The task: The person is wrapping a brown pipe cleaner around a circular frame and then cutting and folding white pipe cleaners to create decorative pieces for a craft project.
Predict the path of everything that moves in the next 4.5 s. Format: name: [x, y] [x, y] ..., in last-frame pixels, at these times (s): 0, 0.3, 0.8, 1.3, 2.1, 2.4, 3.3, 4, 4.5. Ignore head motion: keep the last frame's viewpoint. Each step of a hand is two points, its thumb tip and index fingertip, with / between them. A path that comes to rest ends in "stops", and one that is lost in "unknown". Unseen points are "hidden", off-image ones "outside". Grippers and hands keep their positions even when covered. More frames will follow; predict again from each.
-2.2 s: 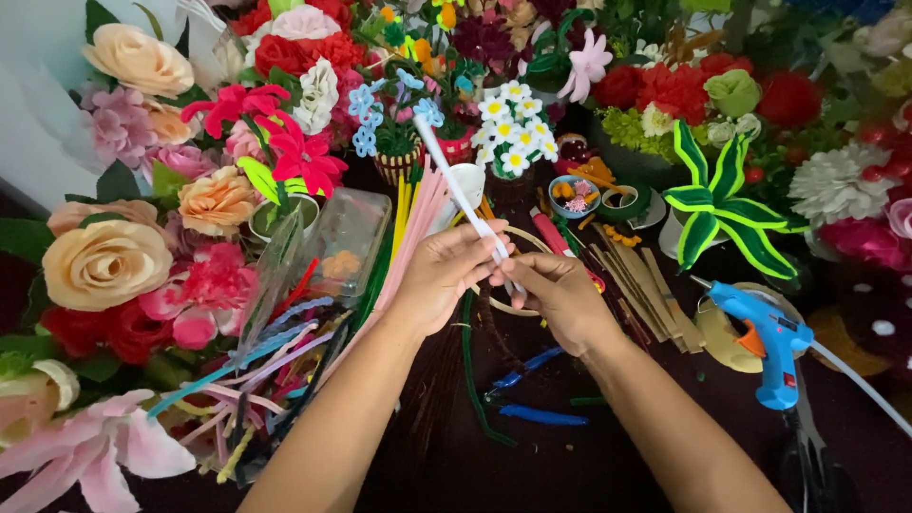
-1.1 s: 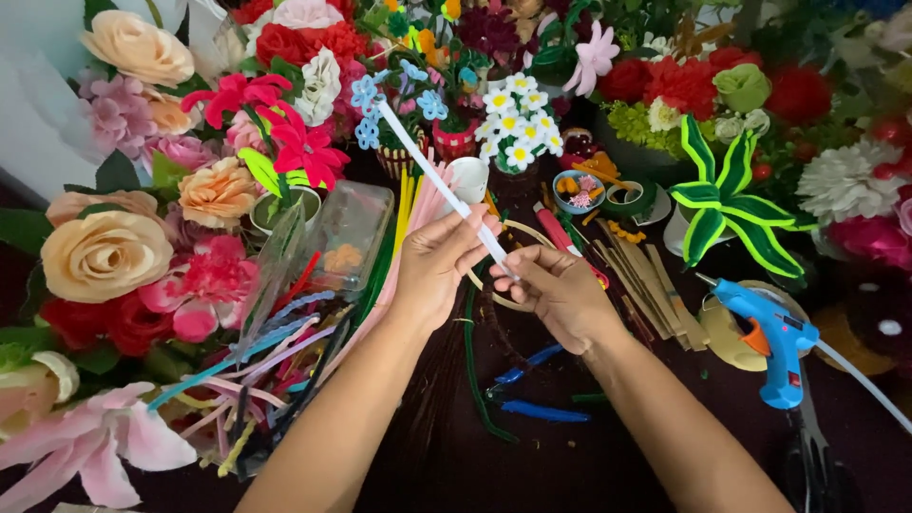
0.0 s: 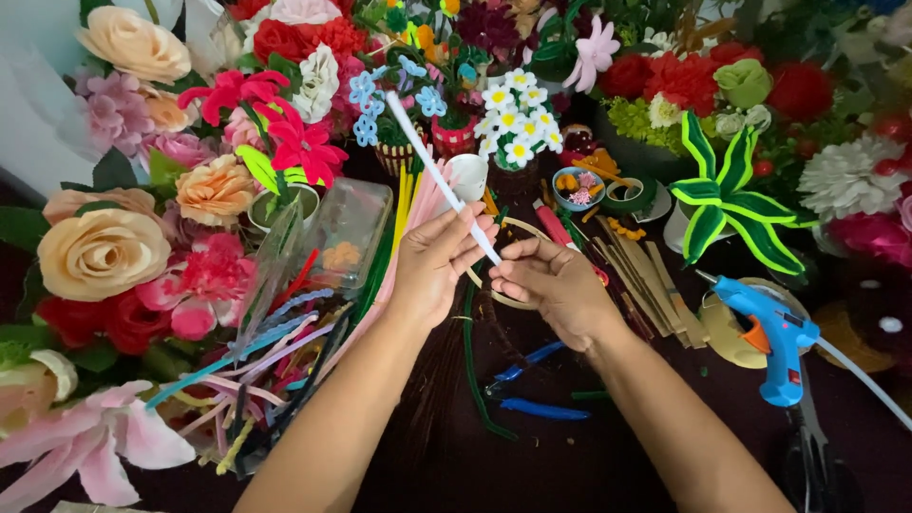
white pipe cleaner: [445, 185] [511, 232] [508, 265] [512, 273] [505, 286] [501, 293] [502, 313] [485, 252] [499, 248]
left hand: [470, 214]/[476, 199] [512, 254]/[522, 246] [511, 243]/[515, 238] [514, 245]/[516, 237] [520, 260]/[526, 257] [518, 265]/[527, 264] [532, 290]/[541, 287] [489, 226]/[491, 213] [500, 226]/[500, 207]
right hand: [503, 268]/[502, 253] [554, 221]/[536, 201] [512, 258]/[516, 245] [505, 260]/[515, 229] [507, 272]/[517, 230] [512, 279]/[522, 234] [535, 277]/[527, 270] [507, 264]/[509, 246] [504, 257]/[499, 264]

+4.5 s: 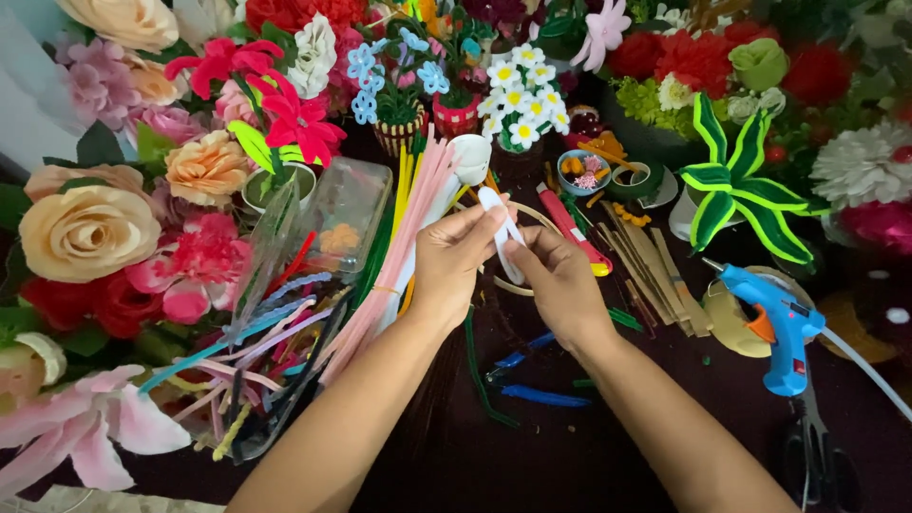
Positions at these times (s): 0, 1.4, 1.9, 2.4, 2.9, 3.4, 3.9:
white pipe cleaner: [503, 234] [480, 219] [510, 244] [526, 268] [524, 266] [496, 233] [494, 231]
left hand: [505, 210]/[505, 190] [463, 198]/[464, 184] [507, 221]/[510, 211] [531, 250]/[541, 244] [526, 248]/[535, 248] [494, 209]/[498, 200] [491, 207]/[494, 196]
right hand: [507, 243]/[502, 250] [555, 214]/[525, 226] [523, 224]/[526, 207] [535, 233]/[529, 236] [540, 226]/[533, 236] [533, 233]/[527, 238] [510, 239]/[507, 249]

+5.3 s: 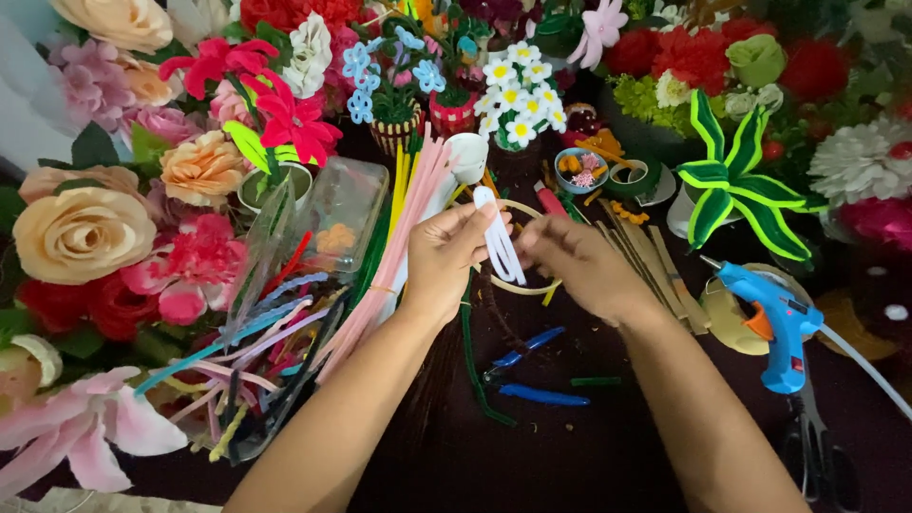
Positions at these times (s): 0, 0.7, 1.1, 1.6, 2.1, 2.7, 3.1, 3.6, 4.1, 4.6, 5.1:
white pipe cleaner: [497, 237] [535, 299] [533, 312] [533, 315] [495, 233] [512, 248] [453, 189] [477, 197] [457, 186] [495, 214] [487, 208]
blue-handled wire cutters: [523, 373] [523, 373] [523, 373] [523, 373] [523, 373] [523, 373] [523, 373] [523, 373] [523, 373] [513, 373] [569, 295]
left hand: [490, 209]/[496, 199] [556, 266]/[561, 270] [556, 279]/[565, 282] [557, 285]/[565, 281] [494, 202]/[499, 197] [517, 252]/[523, 249] [454, 188]/[455, 178] [480, 200]/[481, 191] [458, 185]/[460, 177] [500, 216]/[500, 206] [494, 200]/[495, 189]
right hand: [526, 237]/[518, 245] [548, 249]/[530, 250] [549, 265]/[538, 260] [550, 267]/[542, 263] [505, 263]/[497, 262] [614, 197]/[610, 199] [599, 239]/[586, 238] [571, 242]/[576, 231] [643, 256]/[634, 248] [545, 410]/[525, 333] [568, 323]/[544, 287]

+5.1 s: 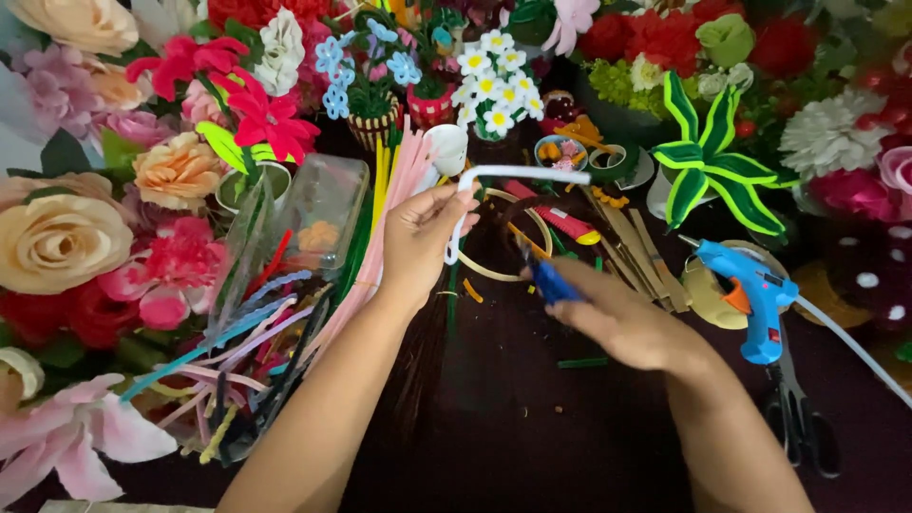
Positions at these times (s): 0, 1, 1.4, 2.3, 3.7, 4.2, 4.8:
white pipe cleaner: [465, 200] [495, 236] [495, 237] [492, 240] [441, 226] [442, 227] [442, 206]
blue-handled wire cutters: [549, 281] [540, 257] [539, 258] [536, 260] [492, 345] stops
left hand: [471, 191]/[472, 180] [509, 228]/[517, 221] [507, 230]/[516, 223] [506, 232]/[515, 225] [419, 207]/[427, 197] [426, 215]/[438, 207] [425, 188]/[433, 198]
right hand: [547, 308]/[525, 274] [537, 261]/[525, 277] [539, 264]/[524, 265] [530, 261]/[528, 293] [468, 279]/[477, 241] [472, 253]/[490, 253] [481, 357]/[492, 282]

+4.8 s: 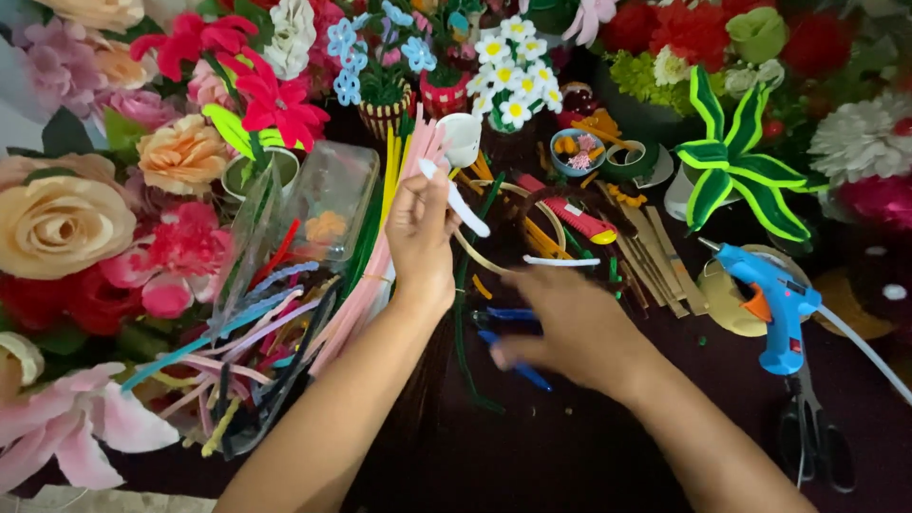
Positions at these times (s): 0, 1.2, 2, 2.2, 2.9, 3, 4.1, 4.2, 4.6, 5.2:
white pipe cleaner: [456, 200] [460, 211] [463, 213] [413, 183] [503, 225] [505, 223] [506, 209] [506, 210] [499, 208] [491, 211]
blue-handled wire cutters: [506, 339] [522, 280] [512, 285] [476, 338] [479, 354] stops
short white pipe cleaner piece: hidden hidden hidden hidden [512, 241] [519, 226] [518, 291] stops
left hand: [439, 180]/[447, 191] [447, 180]/[456, 186] [445, 182]/[452, 177] [388, 165]/[396, 161] [500, 199]/[498, 205] [500, 202]/[498, 207] [502, 210]/[501, 198] [505, 210]/[503, 198] [498, 205]/[499, 199] [468, 192]/[474, 193]
right hand: [491, 357]/[505, 280] [534, 303]/[514, 246] [504, 311]/[514, 259] [470, 361]/[492, 307] [520, 249]/[516, 243] [520, 252]/[514, 247] [531, 242]/[524, 240] [528, 244]/[523, 247] stops

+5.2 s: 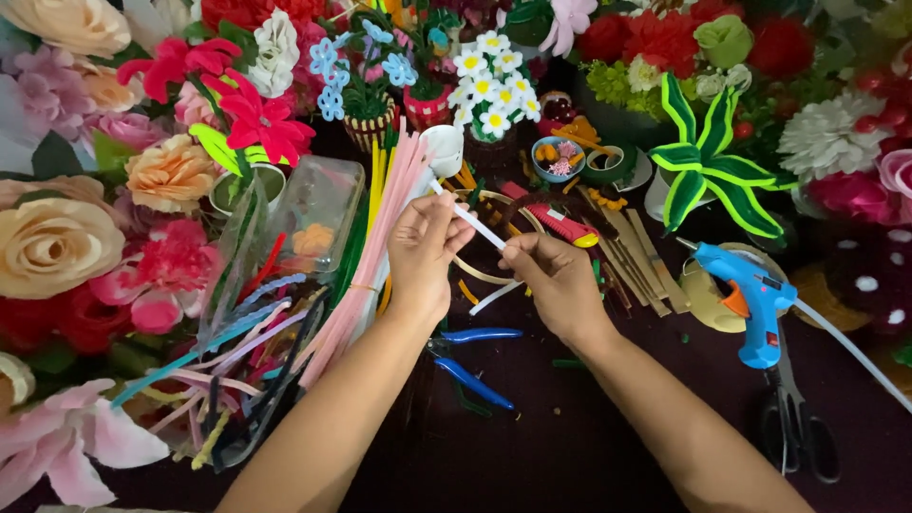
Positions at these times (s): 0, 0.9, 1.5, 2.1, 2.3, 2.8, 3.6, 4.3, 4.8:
white pipe cleaner: [470, 218] [499, 254] [509, 230] [497, 235] [515, 254] [514, 298] [518, 259] [503, 241] [505, 237]
left hand: [447, 201]/[453, 202] [500, 231]/[500, 223] [504, 227]/[512, 215] [502, 224]/[502, 211] [524, 246]/[524, 234] [528, 287]/[533, 291] [521, 259]/[524, 251] [510, 232]/[513, 226] [509, 228]/[511, 227]
right hand: [502, 250]/[496, 251] [504, 269]/[498, 259] [508, 249]/[510, 258] [504, 244]/[510, 232] [522, 233]/[520, 218] [528, 273]/[521, 272] [515, 241]/[518, 244] [505, 244]/[497, 256] [510, 248]/[502, 261]

